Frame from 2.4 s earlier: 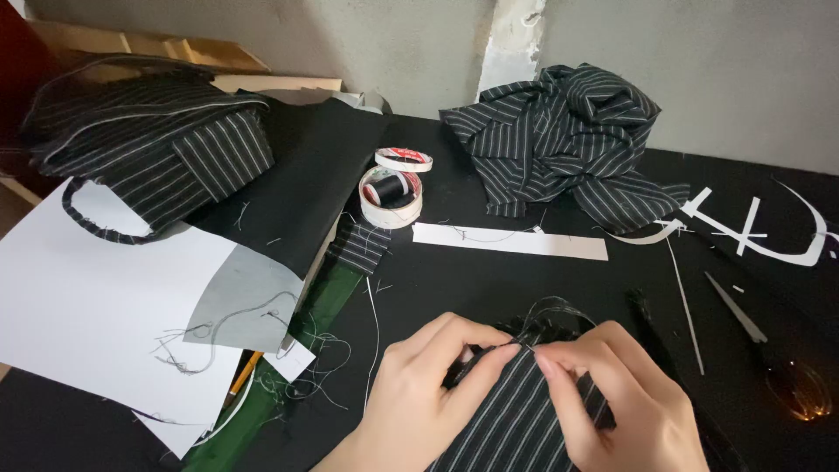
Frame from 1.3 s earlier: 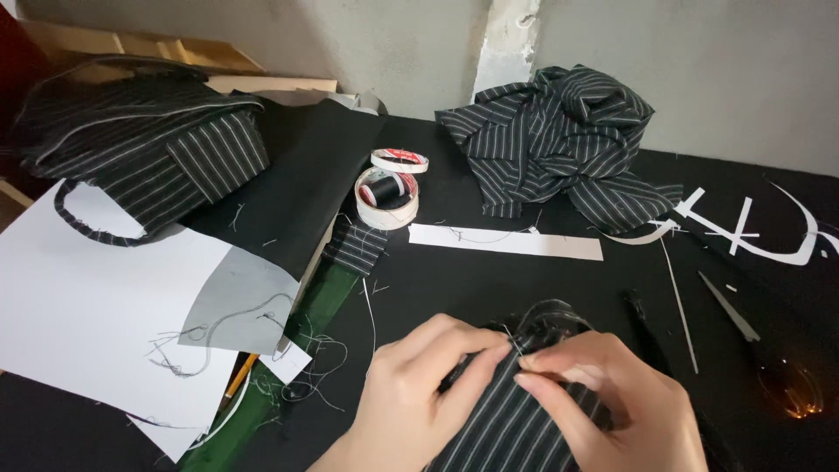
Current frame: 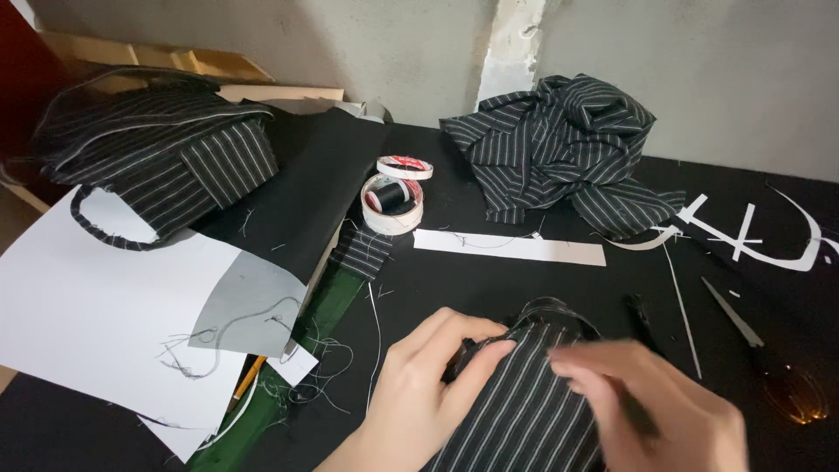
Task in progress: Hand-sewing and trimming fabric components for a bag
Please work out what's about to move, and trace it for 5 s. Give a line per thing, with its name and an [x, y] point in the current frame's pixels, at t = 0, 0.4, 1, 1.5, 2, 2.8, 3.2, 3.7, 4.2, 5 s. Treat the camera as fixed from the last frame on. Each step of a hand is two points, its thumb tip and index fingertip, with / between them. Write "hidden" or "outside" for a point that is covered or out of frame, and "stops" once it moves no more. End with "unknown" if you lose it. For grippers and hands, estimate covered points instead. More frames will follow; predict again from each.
black pinstriped bag panel with curved edge: [524, 397] [515, 397] [512, 398] [512, 398] [514, 399] [543, 410] [530, 391] [528, 395] [541, 408] [545, 387]
left hand: [504, 347]/[503, 336] [504, 347]/[498, 343] [502, 346]/[496, 343] [499, 347]/[502, 340] [499, 348]/[501, 336] [517, 364]/[516, 353] [495, 339]/[498, 331] [499, 347]/[506, 334] [506, 355]/[513, 372] [500, 352]/[492, 364]
right hand: [569, 370]/[556, 352] [537, 351]/[533, 353] [532, 351]/[528, 356] [532, 353]/[532, 357] [531, 379]/[527, 354] outside [587, 459]/[573, 448] [579, 330]/[564, 349] [586, 354]/[575, 368] [595, 343]/[585, 357]

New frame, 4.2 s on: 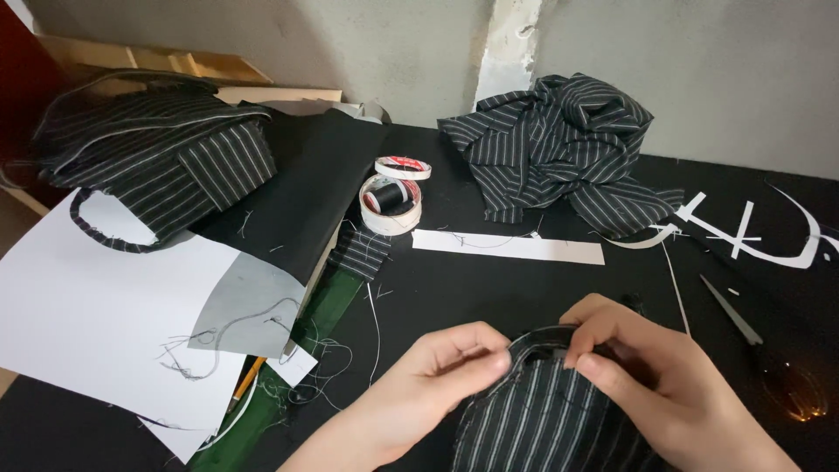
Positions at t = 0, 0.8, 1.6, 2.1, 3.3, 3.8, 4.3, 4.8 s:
black pinstriped bag panel with curved edge: [540, 410] [544, 390] [541, 386] [540, 396] [505, 418] stops
left hand: [506, 358]/[512, 374] [499, 355]/[491, 367] [511, 383]/[517, 328] [507, 401]/[521, 334] [511, 368]/[501, 354] stops
right hand: [585, 356]/[575, 370] [594, 345]/[584, 359] [590, 359]/[579, 363] [587, 375]/[574, 379] [545, 379]/[540, 372] [541, 375]/[536, 381] [545, 371]/[537, 377] [541, 373]/[535, 371]

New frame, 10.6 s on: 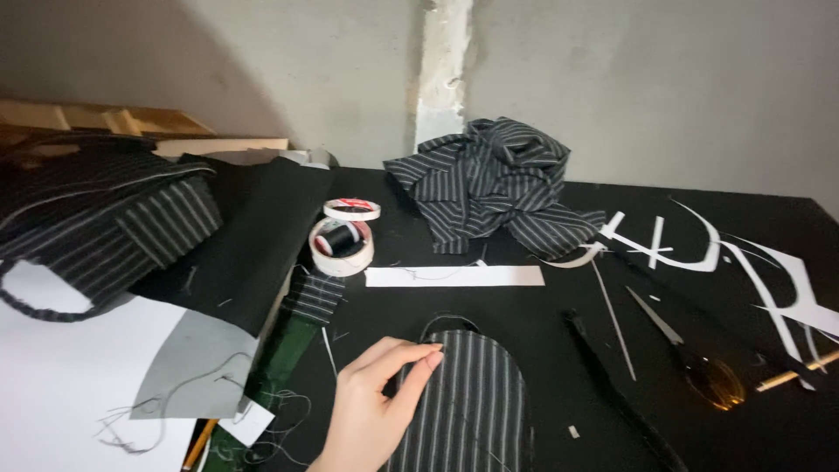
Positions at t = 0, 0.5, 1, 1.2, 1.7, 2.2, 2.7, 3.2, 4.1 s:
black pinstriped bag panel with curved edge: [472, 404] [467, 401] [473, 396] [465, 415] [459, 422] [468, 421] [450, 434] [444, 439] [458, 432]
left hand: [432, 360]/[440, 350] [434, 359]/[441, 348] [441, 364]/[448, 345] [440, 363]/[445, 342] [431, 359]/[442, 338] [443, 367]/[440, 358] [448, 375]/[442, 360] [449, 382]/[430, 367] [452, 390]/[444, 364]

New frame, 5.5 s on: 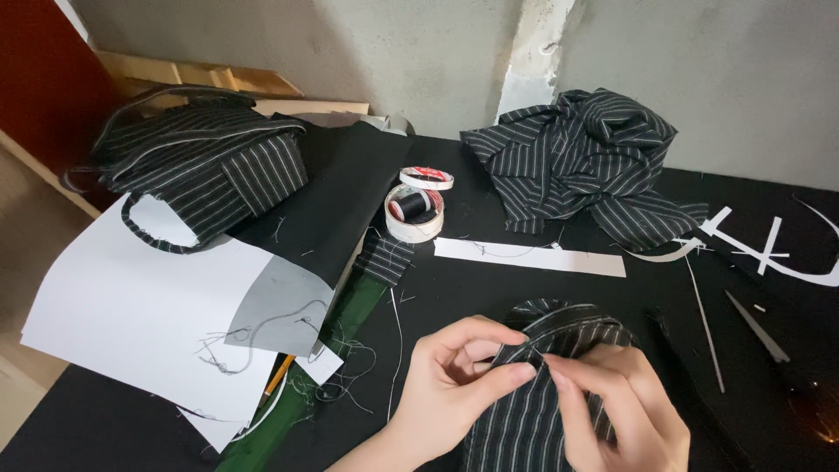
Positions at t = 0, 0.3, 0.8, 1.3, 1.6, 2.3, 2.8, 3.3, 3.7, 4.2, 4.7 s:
black pinstriped bag panel with curved edge: [531, 406] [535, 407] [544, 409] [535, 418] [563, 429] [540, 409] [534, 413] stops
left hand: [529, 373]/[524, 342] [533, 379]/[525, 349] [538, 383]/[532, 369] [535, 376]/[534, 366] [554, 395]/[556, 384] [533, 366]/[529, 344] [533, 363]/[532, 339] [535, 366]/[531, 339] [536, 373]/[526, 358] stops
right hand: [556, 362]/[547, 362] [561, 361]/[552, 363] [548, 371]/[557, 373] [552, 379]/[564, 339] [620, 348]/[614, 354] [618, 385]/[602, 382] [563, 376]/[556, 376] [563, 375]/[558, 378] stops

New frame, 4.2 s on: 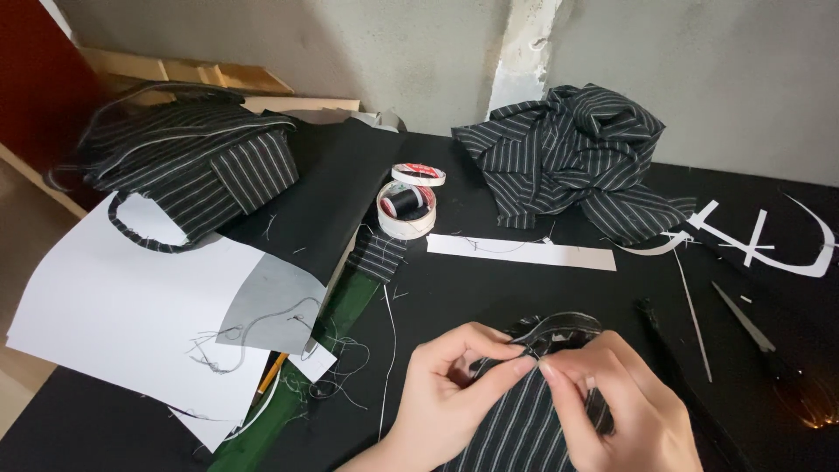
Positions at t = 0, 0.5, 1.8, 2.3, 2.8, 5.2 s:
black pinstriped bag panel with curved edge: [522, 409] [519, 408] [565, 420] [539, 404] [526, 408] [550, 412]
left hand: [526, 367]/[521, 357] [523, 362]/[517, 358] [543, 383]/[543, 375] [517, 355]/[515, 344] [520, 366]/[520, 338] [525, 368]/[520, 361]
right hand: [553, 366]/[547, 378] [553, 366]/[548, 377] [640, 334]/[616, 345] [634, 372]/[605, 362] [550, 367]/[546, 368] [694, 392]/[687, 405]

